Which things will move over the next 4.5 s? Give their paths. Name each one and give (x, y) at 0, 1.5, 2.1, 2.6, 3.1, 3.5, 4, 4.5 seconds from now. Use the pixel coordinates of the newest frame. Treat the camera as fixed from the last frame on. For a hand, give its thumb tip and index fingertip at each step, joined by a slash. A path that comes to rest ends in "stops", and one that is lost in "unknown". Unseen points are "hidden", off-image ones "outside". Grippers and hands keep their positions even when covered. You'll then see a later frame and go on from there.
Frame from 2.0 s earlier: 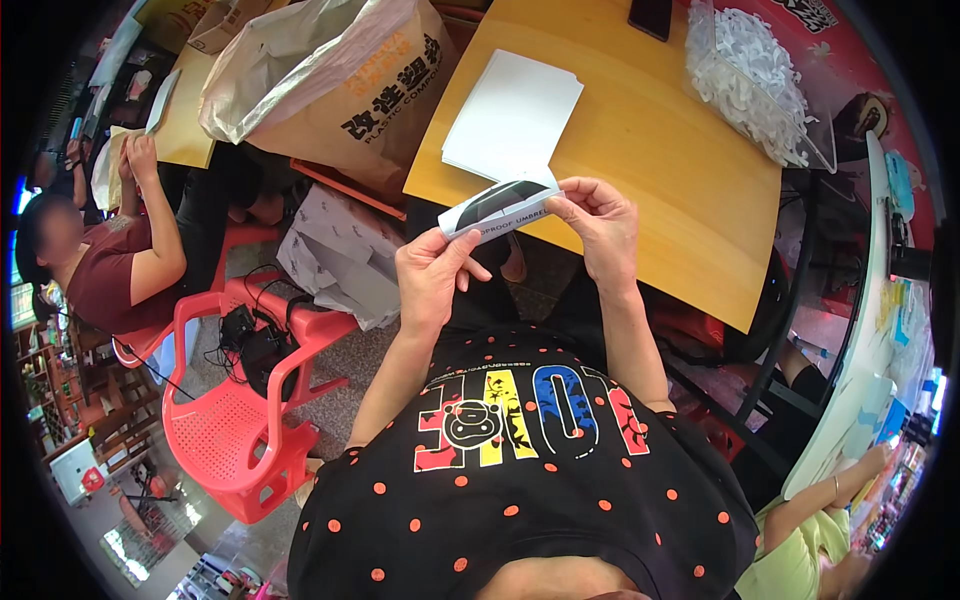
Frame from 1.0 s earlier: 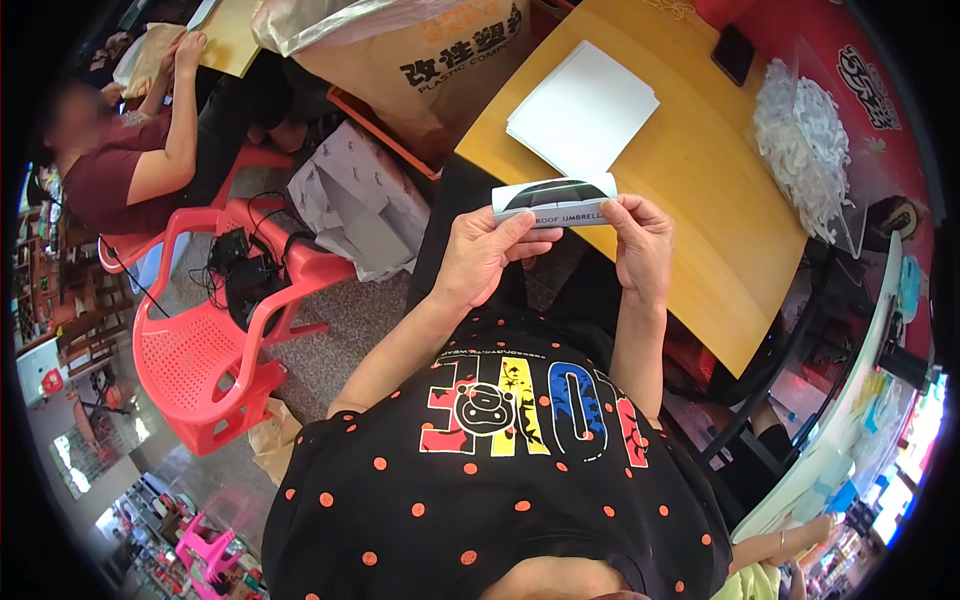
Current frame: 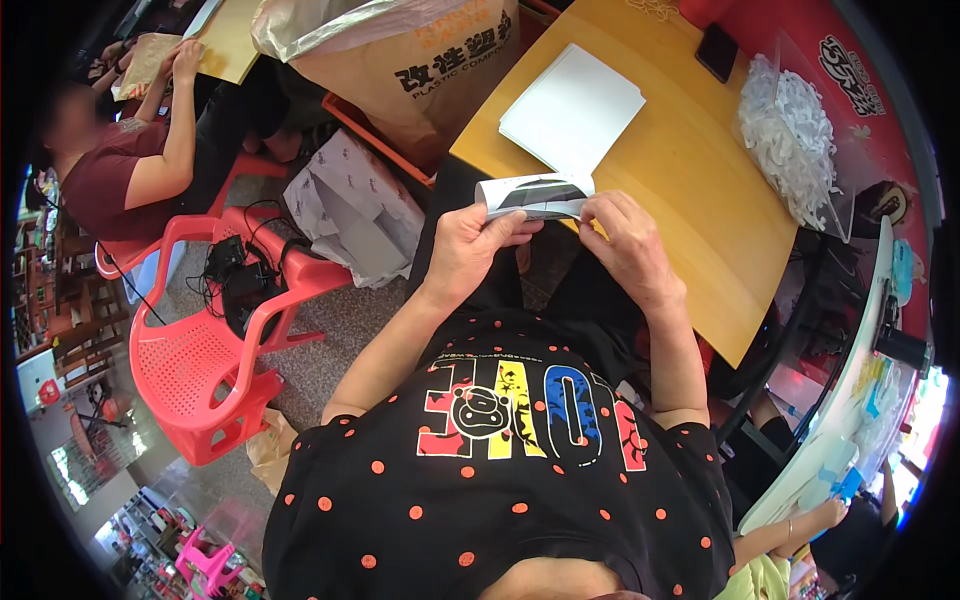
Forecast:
printed paper umbrella sleeve: (534, 198) (530, 201) (513, 197) (526, 203) (518, 199) (509, 187) (516, 174) (527, 176)
white adhesive backing strip: hidden hidden hidden (549, 222) (533, 254) hidden hidden hidden
left hand: (517, 215)/(530, 204) (509, 228)/(515, 211) (502, 223)/(506, 205) (507, 231)/(510, 215) (506, 234)/(506, 215) (474, 199)/(487, 183) (476, 171)/(494, 166) (491, 173)/(509, 167)
right hand: (588, 226)/(591, 219) (589, 223)/(586, 219) (581, 225)/(585, 225) (577, 217)/(577, 219) (552, 275)/(551, 282) (828, 176)/(816, 172) (665, 179)/(668, 171) (594, 190)/(593, 193)

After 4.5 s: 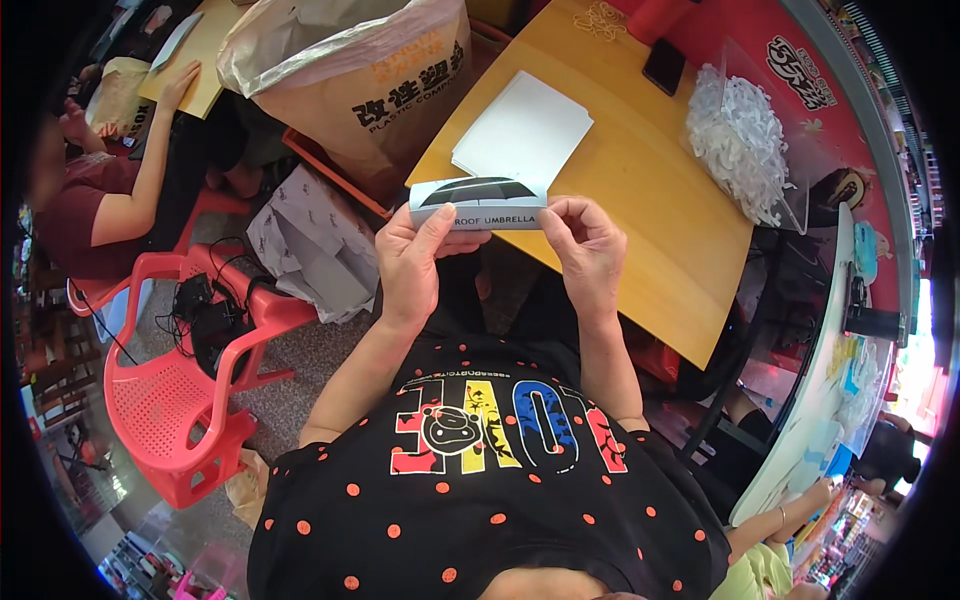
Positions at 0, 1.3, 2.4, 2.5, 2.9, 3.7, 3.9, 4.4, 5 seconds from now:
printed paper umbrella sleeve: (478, 204) (484, 218) (302, 23) (300, 19) hidden hidden hidden hidden hidden
printed paper umbrella sleeve: (522, 130) (522, 130) (522, 130) (522, 130) (522, 130) (463, 228) (468, 230) (495, 253) (502, 236)
left hand: (444, 204)/(462, 197) (485, 230)/(471, 211) (247, 75)/(255, 74) (233, 61)/(242, 56) (402, 221)/(405, 209) (410, 177)/(457, 185) (441, 218)/(453, 198) (460, 259)/(492, 253) (464, 261)/(478, 247)
right hand: (544, 213)/(544, 216) (508, 226)/(520, 222) (589, 210)/(565, 217) (583, 211)/(561, 217) (530, 209)/(536, 183) (526, 283)/(517, 266) (534, 289)/(529, 284) (541, 232)/(535, 232) (550, 232)/(555, 232)

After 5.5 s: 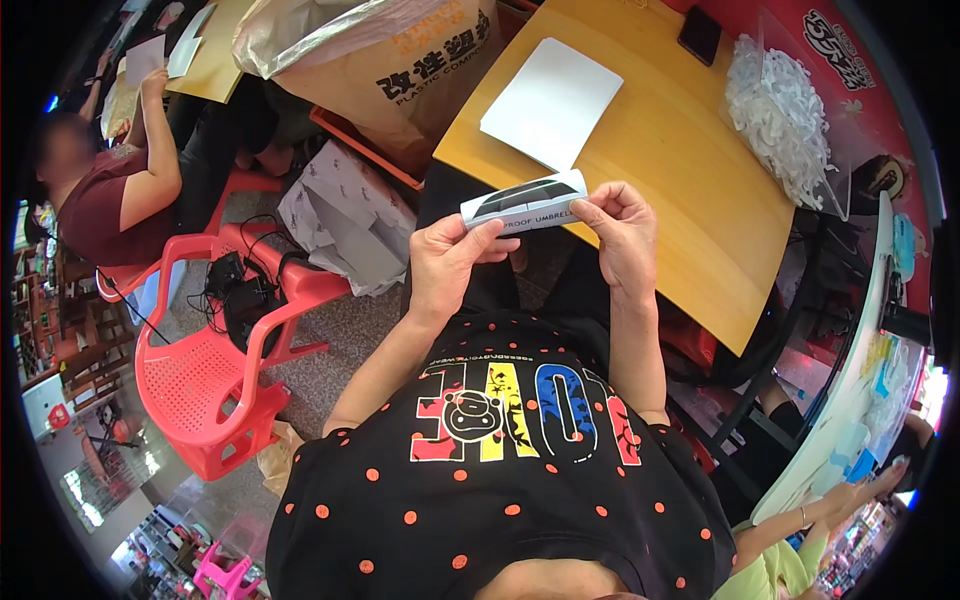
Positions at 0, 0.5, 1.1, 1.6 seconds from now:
right hand: (577, 202)/(583, 202) (568, 206)/(567, 199) (556, 211)/(548, 204) (556, 208)/(552, 204)

